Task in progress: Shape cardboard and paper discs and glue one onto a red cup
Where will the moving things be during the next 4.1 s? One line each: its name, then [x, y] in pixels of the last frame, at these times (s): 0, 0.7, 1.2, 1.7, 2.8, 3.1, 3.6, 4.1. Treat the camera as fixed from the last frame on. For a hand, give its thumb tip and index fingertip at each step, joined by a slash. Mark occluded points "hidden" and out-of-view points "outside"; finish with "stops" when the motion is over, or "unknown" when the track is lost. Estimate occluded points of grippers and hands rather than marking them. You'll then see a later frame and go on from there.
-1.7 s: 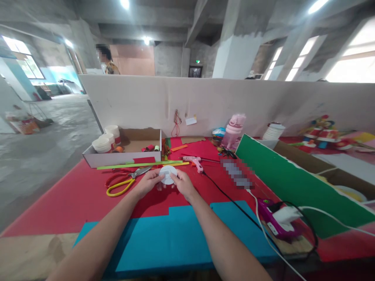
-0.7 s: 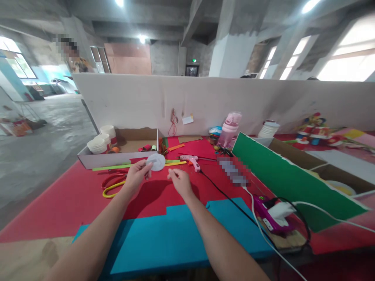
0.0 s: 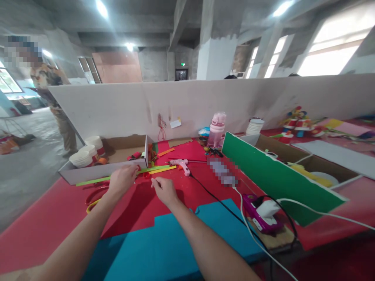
long green paper strip: [105, 180] [105, 189] [101, 193] stops
light green paper strip: [151, 169] [151, 169] hidden hidden [152, 139] [116, 113] [106, 183] [113, 182]
yellow paper strip: [161, 170] [161, 170] [165, 169] [162, 167] [156, 138] [125, 110] [111, 180] [126, 181]
left hand: [136, 169]/[135, 171] [135, 174]/[136, 173] [157, 170]/[158, 171] [153, 167]/[155, 166] [153, 144]/[155, 146] [126, 123]/[133, 121] [130, 177]/[136, 176] [136, 180]/[145, 175]
right hand: [153, 179]/[152, 188] [153, 180]/[153, 188] [155, 177]/[154, 184] [154, 178]/[154, 185] [154, 179]/[154, 185] [156, 177]/[155, 185] [161, 171]/[158, 173] [152, 177]/[152, 182]

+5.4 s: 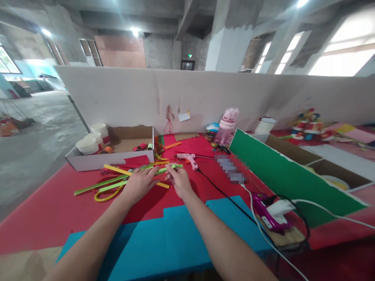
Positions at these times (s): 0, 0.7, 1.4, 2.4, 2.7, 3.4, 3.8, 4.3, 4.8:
yellow paper strip: [135, 176] [127, 176] stops
pink hot glue gun: [190, 158] [190, 158] [190, 158] [199, 176] [200, 179] stops
left hand: [154, 177]/[157, 171] [153, 179]/[157, 171] [145, 177]/[151, 176] stops
right hand: [167, 165]/[166, 166] [168, 168]/[165, 170] [193, 165]/[195, 159] [202, 188]/[204, 180] [200, 189]/[205, 183] [223, 169]/[236, 156] [227, 170]/[236, 155] [196, 175]/[197, 166] [191, 190]/[191, 166]

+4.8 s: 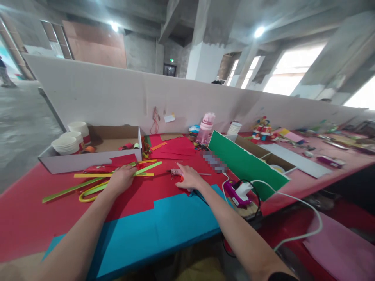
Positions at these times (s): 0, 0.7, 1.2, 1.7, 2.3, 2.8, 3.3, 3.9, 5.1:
pink hot glue gun: [182, 174] [189, 168] [197, 170] stops
left hand: [131, 175]/[137, 172] [131, 175]/[137, 173] [134, 172]/[135, 167] [167, 174]/[175, 171] [173, 181]/[185, 177] [163, 191]/[171, 185] [158, 197]/[166, 190] [179, 204]/[176, 184] [140, 195]/[152, 191]
right hand: [178, 184]/[178, 163] [189, 175]/[189, 159] [178, 158]/[173, 156] [200, 154]/[189, 157] [205, 153]/[192, 156] [179, 157]/[169, 158] [182, 158]/[171, 163] [188, 157]/[176, 163] [190, 157]/[186, 154]

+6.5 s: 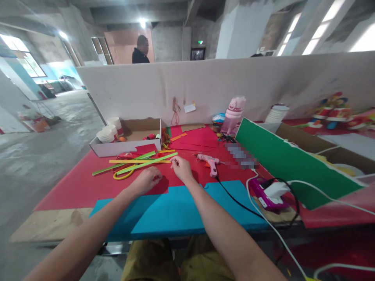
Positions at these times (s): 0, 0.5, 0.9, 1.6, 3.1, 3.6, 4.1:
light green paper strip: [149, 163] [149, 163] [149, 163] [148, 158] [138, 150] [134, 149] [134, 149]
yellow paper strip: [139, 162] [139, 162] [139, 162] [140, 157] [133, 149] [131, 146] [131, 146]
left hand: [160, 177]/[162, 180] [150, 176]/[150, 179] unknown

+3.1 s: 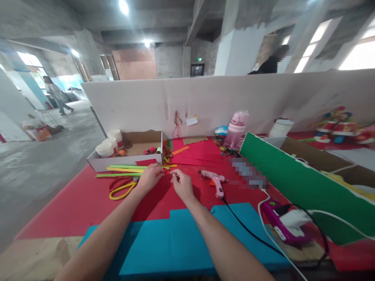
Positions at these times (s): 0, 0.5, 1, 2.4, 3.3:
left hand: [163, 173]/[164, 174] [160, 163]/[156, 161] [158, 154]/[158, 152] [151, 170]/[152, 167] [102, 153]/[101, 156]

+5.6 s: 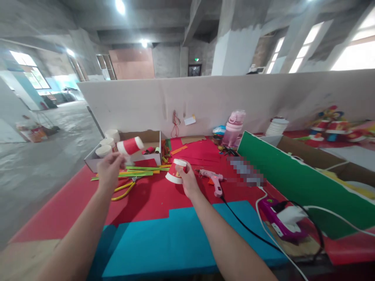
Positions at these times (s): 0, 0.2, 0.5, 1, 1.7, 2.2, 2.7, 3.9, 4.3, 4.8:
red cup with white base and rim: [176, 172] [172, 170] [172, 171] [171, 173] [171, 174] [169, 176] [169, 176] [175, 174] [171, 176] [170, 179]
red and white paper cup: [130, 146] [101, 143] [101, 148] [105, 147] [109, 146] stops
brown cardboard disc: hidden hidden hidden hidden hidden hidden hidden [161, 180] [162, 179] [177, 168]
left hand: [123, 155]/[123, 157] [98, 148]/[98, 150] [96, 153]/[96, 154] [133, 148]/[135, 147] [144, 159]/[145, 157] unknown
right hand: [177, 165]/[179, 161] [165, 176]/[173, 162] [165, 176]/[173, 163] [166, 175]/[172, 165] [165, 175]/[172, 166] [164, 176]/[171, 168] [164, 176]/[170, 168] [171, 174]/[175, 162] [166, 176]/[166, 169] [180, 164]/[176, 164]

